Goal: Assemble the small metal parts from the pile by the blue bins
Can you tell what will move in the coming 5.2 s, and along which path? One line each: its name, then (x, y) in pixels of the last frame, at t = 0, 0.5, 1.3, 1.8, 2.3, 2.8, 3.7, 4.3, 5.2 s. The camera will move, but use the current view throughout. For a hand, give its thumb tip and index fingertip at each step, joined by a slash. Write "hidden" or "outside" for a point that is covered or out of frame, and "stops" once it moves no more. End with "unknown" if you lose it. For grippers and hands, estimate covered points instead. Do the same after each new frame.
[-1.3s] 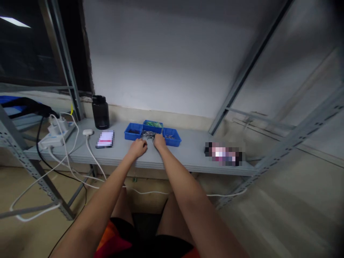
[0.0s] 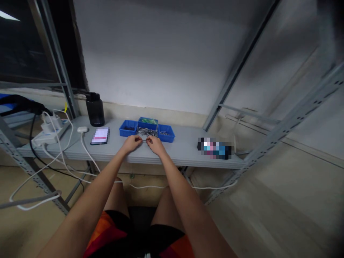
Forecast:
small metal part with green piece: (146, 140) (146, 140) (147, 139) (148, 138) (150, 123) hidden hidden hidden hidden
left hand: (142, 142)/(143, 142) (141, 141)/(142, 142) (139, 136)/(140, 136) (137, 137)/(139, 136) (148, 142)/(148, 143) (146, 142)/(146, 142) (144, 142)/(144, 144) (142, 137)/(142, 139) (141, 136)/(142, 137)
right hand: (147, 141)/(145, 141) (146, 142)/(145, 139) (146, 140)/(146, 138) (149, 141)/(146, 140) (152, 125)/(148, 125) (151, 133)/(150, 134) (144, 137)/(143, 136) (143, 139)/(144, 139) (148, 138)/(147, 135)

